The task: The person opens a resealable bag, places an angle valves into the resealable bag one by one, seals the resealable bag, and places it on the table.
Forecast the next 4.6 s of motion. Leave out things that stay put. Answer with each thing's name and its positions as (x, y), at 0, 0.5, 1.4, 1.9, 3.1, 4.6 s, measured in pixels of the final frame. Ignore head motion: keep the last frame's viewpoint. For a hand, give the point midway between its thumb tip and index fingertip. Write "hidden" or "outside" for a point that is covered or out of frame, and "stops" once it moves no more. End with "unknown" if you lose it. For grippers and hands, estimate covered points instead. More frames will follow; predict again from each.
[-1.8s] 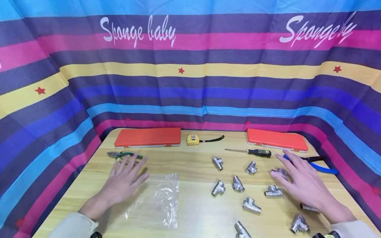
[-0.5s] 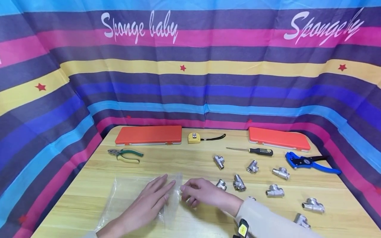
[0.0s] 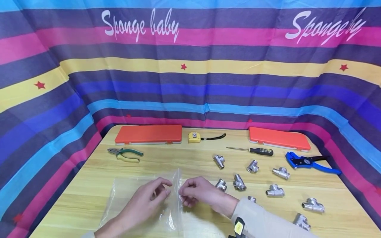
clear resealable bag: (144, 204) (144, 203) (144, 203) (144, 203) (147, 202) (152, 201)
left hand: (171, 191) (173, 195) (172, 196) (169, 194) (161, 185) (164, 182)
right hand: (177, 197) (172, 201) (173, 201) (174, 199) (179, 189) (172, 193)

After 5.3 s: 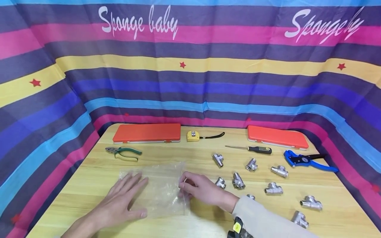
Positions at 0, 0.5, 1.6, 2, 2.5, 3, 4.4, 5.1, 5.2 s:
silver angle valve: (238, 181) (238, 181) (238, 181) (239, 180) (238, 178) (209, 175) (179, 194) stops
left hand: (146, 198) (145, 193) (166, 183) stops
right hand: (177, 189) (180, 181) (192, 181) (236, 177) (241, 184) (210, 176) (221, 183) (221, 187) (220, 187)

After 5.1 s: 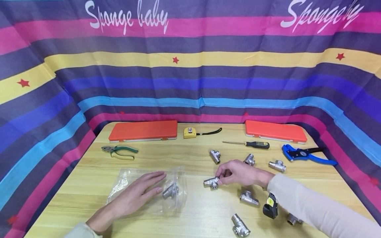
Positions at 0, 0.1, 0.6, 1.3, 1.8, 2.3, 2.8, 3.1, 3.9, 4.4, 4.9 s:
silver angle valve: (211, 182) (210, 182) (184, 181) (169, 183) (169, 183) (169, 183) (169, 183) (169, 183) (169, 183) (169, 183) hidden
silver angle valve: (249, 198) (249, 198) (249, 198) (249, 198) (249, 198) (249, 198) (236, 189) (235, 189) (197, 178) (175, 184) (170, 188)
right hand: (217, 185) (216, 185) (190, 184) (184, 182) (240, 185) (248, 195) (237, 190) (241, 197) (202, 184) (178, 188) (200, 179)

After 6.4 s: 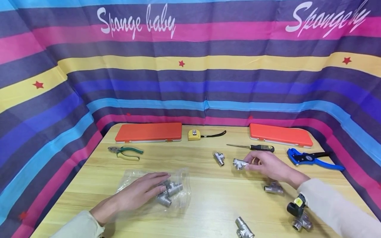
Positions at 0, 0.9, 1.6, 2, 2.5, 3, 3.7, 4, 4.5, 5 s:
silver angle valve: (240, 164) (177, 186) hidden hidden hidden hidden hidden hidden hidden hidden
silver angle valve: (282, 170) (282, 170) (282, 170) (282, 170) (281, 170) (248, 164) (180, 184) hidden hidden hidden
right hand: (245, 168) (181, 189) (225, 172) (281, 166) (289, 175) (254, 170) (186, 188) (177, 192) (216, 164) (222, 160)

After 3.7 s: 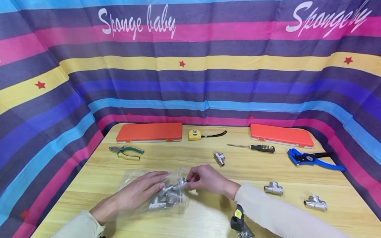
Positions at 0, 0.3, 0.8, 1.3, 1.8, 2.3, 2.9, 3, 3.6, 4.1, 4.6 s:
silver angle valve: (220, 158) (220, 158) (220, 158) (219, 160) (207, 170) (181, 187) (171, 192) stops
silver angle valve: (274, 188) (274, 188) (274, 188) (274, 188) (274, 188) (274, 188) (274, 188) (274, 188) (274, 188) (273, 189) (239, 175)
right hand: (186, 188) (177, 191) (216, 164) (222, 160) (211, 172) (183, 190) (191, 183) (205, 177) (277, 183) (280, 192) (245, 177)

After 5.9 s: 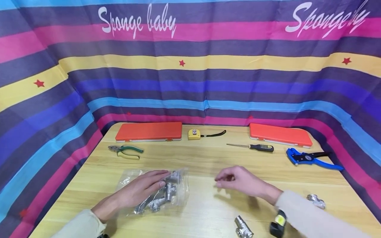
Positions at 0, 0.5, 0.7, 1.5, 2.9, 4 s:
silver angle valve: (243, 227) (243, 227) (242, 225) (229, 195) (168, 192) (168, 192)
right hand: (215, 186) (248, 224) (245, 226) (235, 200) (204, 183) (323, 205)

